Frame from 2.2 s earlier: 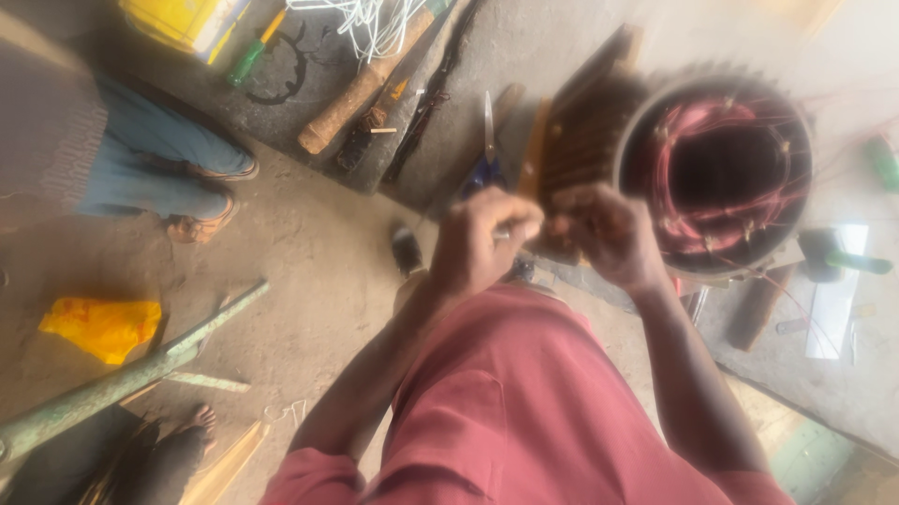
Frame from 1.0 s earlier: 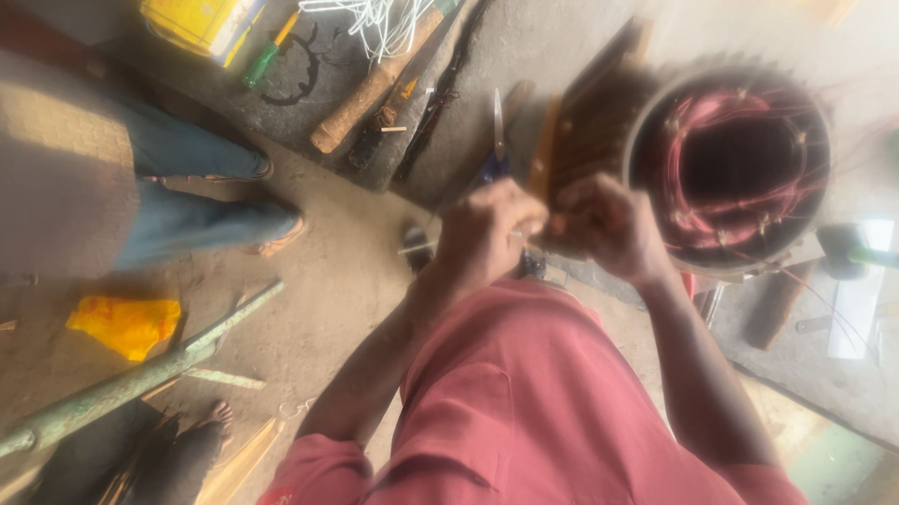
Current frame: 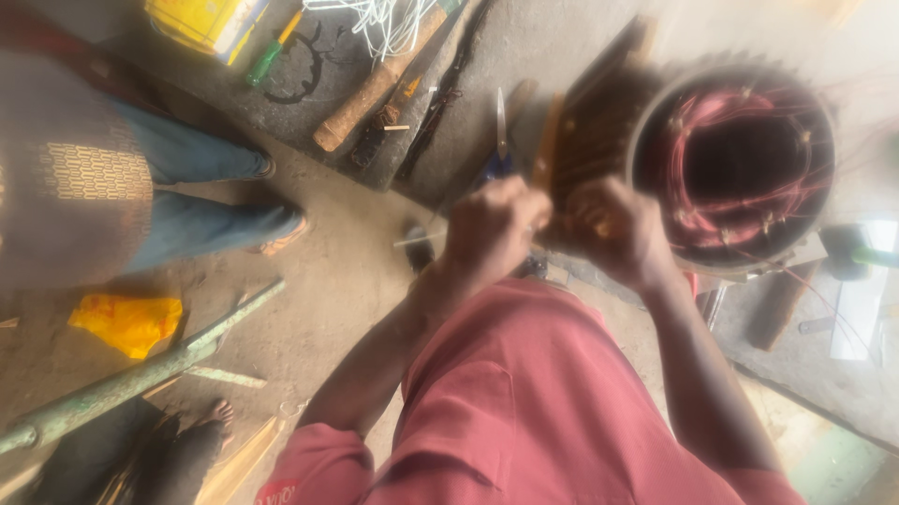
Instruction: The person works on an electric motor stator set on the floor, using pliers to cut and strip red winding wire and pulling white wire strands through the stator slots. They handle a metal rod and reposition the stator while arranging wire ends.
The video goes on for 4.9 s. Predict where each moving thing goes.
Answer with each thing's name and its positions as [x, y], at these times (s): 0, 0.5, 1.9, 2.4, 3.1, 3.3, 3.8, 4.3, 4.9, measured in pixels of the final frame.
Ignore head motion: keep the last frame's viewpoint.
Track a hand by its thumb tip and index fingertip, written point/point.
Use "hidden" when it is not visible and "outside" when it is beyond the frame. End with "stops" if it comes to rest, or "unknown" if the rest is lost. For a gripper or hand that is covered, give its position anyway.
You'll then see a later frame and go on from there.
short white insulating sleeve: [419, 240] [433, 218] [487, 224] [505, 231] [514, 215] [533, 218] [520, 210] [533, 231] [632, 230]
left hand: [536, 209]/[539, 214] [552, 190]/[549, 197] [600, 231]/[596, 231] [614, 233]/[613, 234] [636, 223]/[628, 216] [652, 215]/[644, 215] [640, 210]/[632, 212] [645, 213]/[642, 212] [617, 208]/[604, 218]
right hand: [556, 224]/[575, 209] [618, 217]/[616, 222] [659, 244]/[660, 244] [650, 235]/[653, 241] [661, 248]/[660, 246] [662, 242]/[662, 239] [664, 242]/[659, 237] [666, 234]/[663, 236] [654, 246]/[668, 243]

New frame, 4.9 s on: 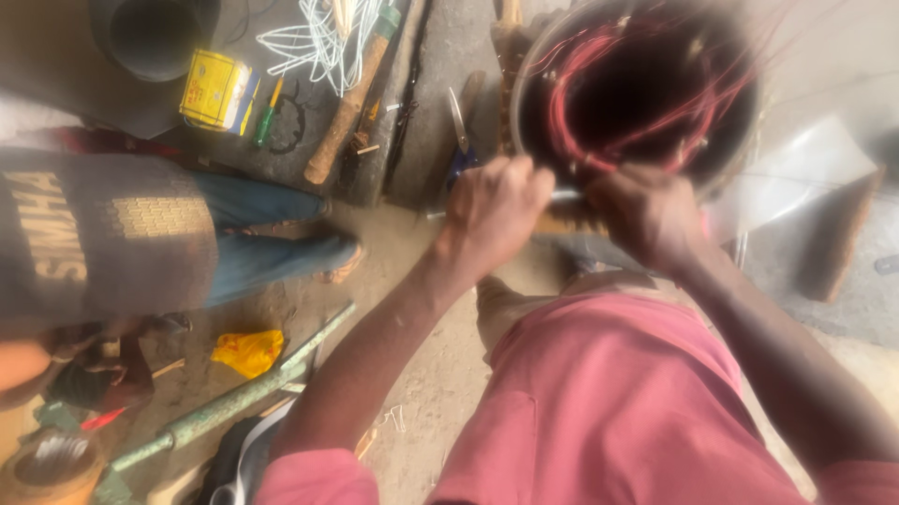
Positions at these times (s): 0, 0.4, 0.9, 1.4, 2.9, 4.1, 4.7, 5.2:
short white insulating sleeve: [559, 195] [477, 200] [524, 193] [523, 187] [507, 168] [531, 180] [513, 167] [518, 170]
left hand: [537, 176]/[528, 189] [567, 168]/[559, 180] [477, 209]/[483, 206] [501, 188]/[503, 181] [492, 163]/[498, 162] [513, 173]/[516, 174] [493, 168]/[497, 163] [488, 162]/[489, 167]
right hand: [575, 206]/[595, 200] [600, 187]/[603, 193] [592, 184]/[597, 190] [574, 187]/[581, 190] [523, 190]/[536, 187] [558, 188]/[567, 181] [525, 186]/[541, 176] [532, 175]/[524, 182]

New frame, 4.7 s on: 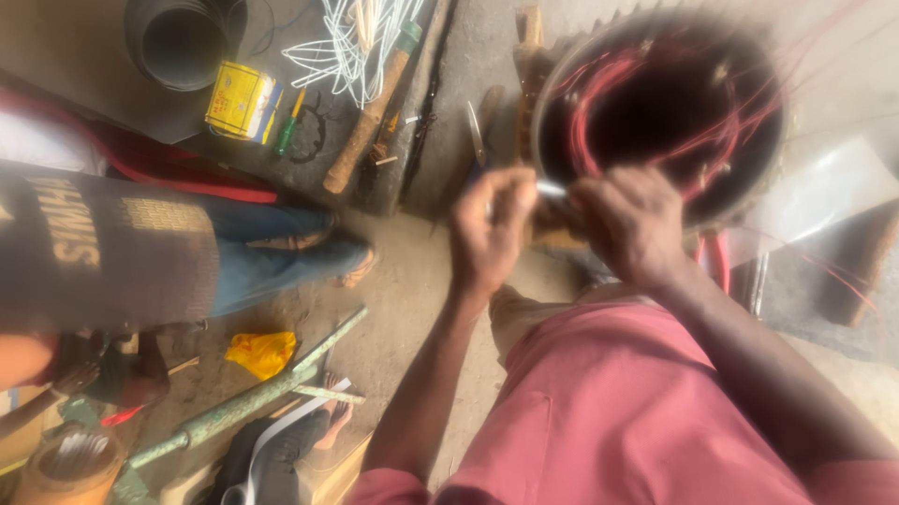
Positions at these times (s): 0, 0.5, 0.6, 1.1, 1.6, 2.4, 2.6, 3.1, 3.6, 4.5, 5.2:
short white insulating sleeve: [548, 188] [560, 196] [555, 195] [540, 198] [551, 200] [600, 200] [598, 207] [607, 208] [595, 202] [572, 221] [557, 216]
left hand: [529, 190]/[532, 184] [532, 189]/[532, 193] [533, 183]/[534, 188] [514, 186]/[514, 193] [502, 179]/[512, 181] [568, 177]/[576, 183] [576, 173]/[584, 177] [567, 164]/[581, 172] [554, 163]/[567, 169] [565, 216]/[576, 211] [521, 213]/[536, 207]
right hand: [559, 207]/[575, 198] [573, 200]/[563, 206] [566, 200]/[555, 207] [552, 225]/[562, 218] [574, 212]/[585, 214] [599, 224]/[608, 208] [596, 226]/[596, 205] [630, 222]/[637, 214] [618, 215]/[615, 211] [592, 233]/[597, 212] [593, 218]/[591, 212]

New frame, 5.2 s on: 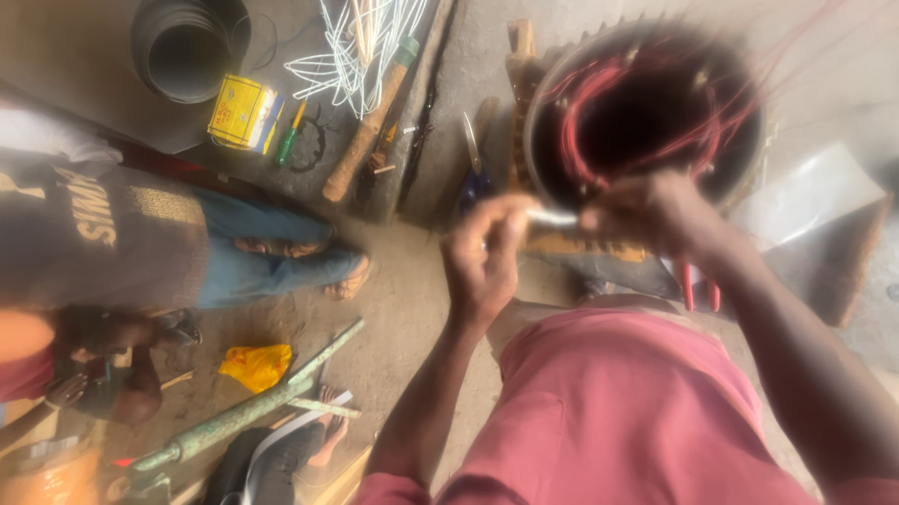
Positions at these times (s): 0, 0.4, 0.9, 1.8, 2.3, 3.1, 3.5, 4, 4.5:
blue-handled scissors: [475, 171] [475, 171] [475, 171] [475, 171] [475, 171] [475, 171] [475, 171] [478, 168] [458, 215]
short white insulating sleeve: [551, 217] [601, 208] [592, 206] [571, 202] [571, 202] [571, 202] [571, 202] hidden hidden
long white insulating sleeve: hidden hidden [462, 210] [462, 133] [564, 122] [563, 125] [383, 176] [369, 194] [369, 152]
left hand: [516, 213]/[530, 208] [518, 206]/[504, 161] [456, 207]/[480, 161] [561, 81]/[548, 103] [533, 116]/[546, 132] [534, 148]/[539, 151] [382, 199]/[381, 206] [363, 224]/[366, 229] [363, 183]/[367, 187]
right hand: [586, 220]/[585, 216] [571, 228]/[575, 206] [508, 181]/[496, 175] [623, 65]/[598, 72] [618, 90]/[605, 91] [631, 85]/[620, 86] [431, 253]/[422, 227] [467, 208]/[473, 180] [453, 243]/[475, 212]

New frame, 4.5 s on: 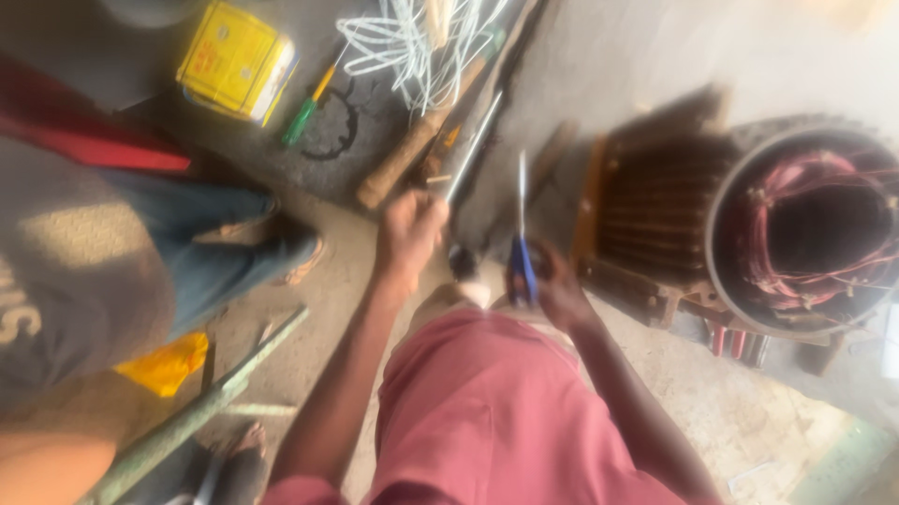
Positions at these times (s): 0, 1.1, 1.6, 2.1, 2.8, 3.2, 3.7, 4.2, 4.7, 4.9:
blue-handled scissors: [521, 245] [520, 266] [522, 261] [528, 265] [533, 250] [558, 255] stops
long white insulating sleeve: [461, 171] [491, 171] [494, 176] [470, 231] [569, 89] stops
short white sleeve piece: hidden hidden hidden [546, 158] [369, 33] [482, 163] [554, 152] [503, 265] [550, 239] [569, 228]
left hand: [446, 206]/[445, 210] [469, 190]/[466, 189] [478, 186]/[477, 179] [490, 158]/[491, 164] [439, 23]/[438, 12] [452, 183]/[446, 177] [501, 185]/[500, 185] [501, 245]/[501, 228] [765, 153]/[753, 141] [758, 156]/[737, 149]
right hand: [514, 276]/[528, 240] [522, 304]/[515, 263] [518, 300]/[518, 259] [529, 304]/[527, 273] [522, 267]/[543, 239] [535, 327]/[529, 303] [783, 187]/[774, 181] [757, 169]/[737, 177] [746, 156]/[739, 133] [746, 155]/[738, 127]

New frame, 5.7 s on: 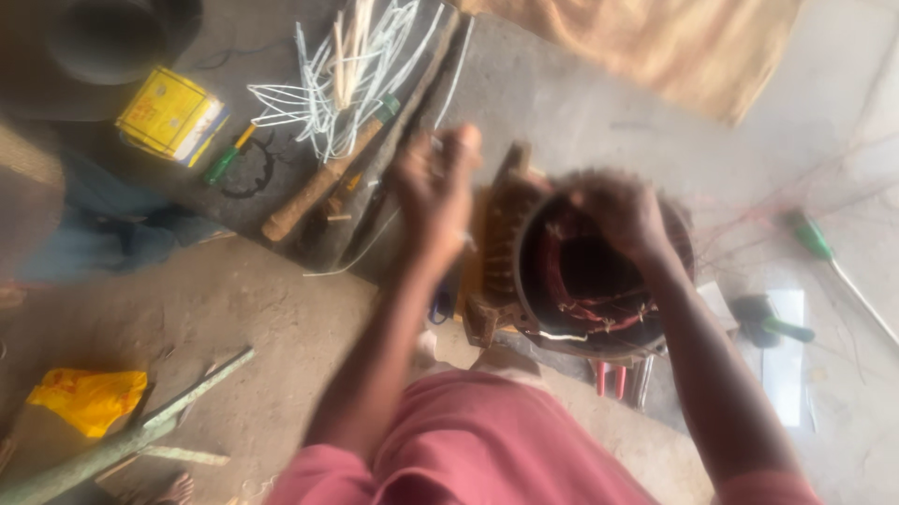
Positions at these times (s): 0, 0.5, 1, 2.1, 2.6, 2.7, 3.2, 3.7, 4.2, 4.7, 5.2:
short white sleeve piece: [457, 224] [480, 217] [463, 228] [461, 229] [403, 250] [399, 247] [406, 209] [428, 206] [450, 183] [450, 176] [440, 192]
left hand: [479, 138]/[481, 157] [474, 220]/[474, 210] [484, 220]/[482, 217] [483, 216]/[484, 214] [479, 221]/[483, 216] [479, 223]/[483, 218] [494, 203]/[493, 213] [502, 193]/[500, 217] [521, 184]/[519, 203] [536, 188]/[524, 200] [510, 195]/[497, 217]
right hand: [577, 195]/[570, 187] [521, 214]/[509, 208] [521, 219]/[502, 211] [522, 211]/[508, 209] [519, 217]/[505, 214] [519, 219]/[505, 215] [525, 208]/[546, 190] [541, 200]/[549, 189] [585, 194]/[584, 189] [575, 199]/[574, 192] [562, 205]/[562, 202]

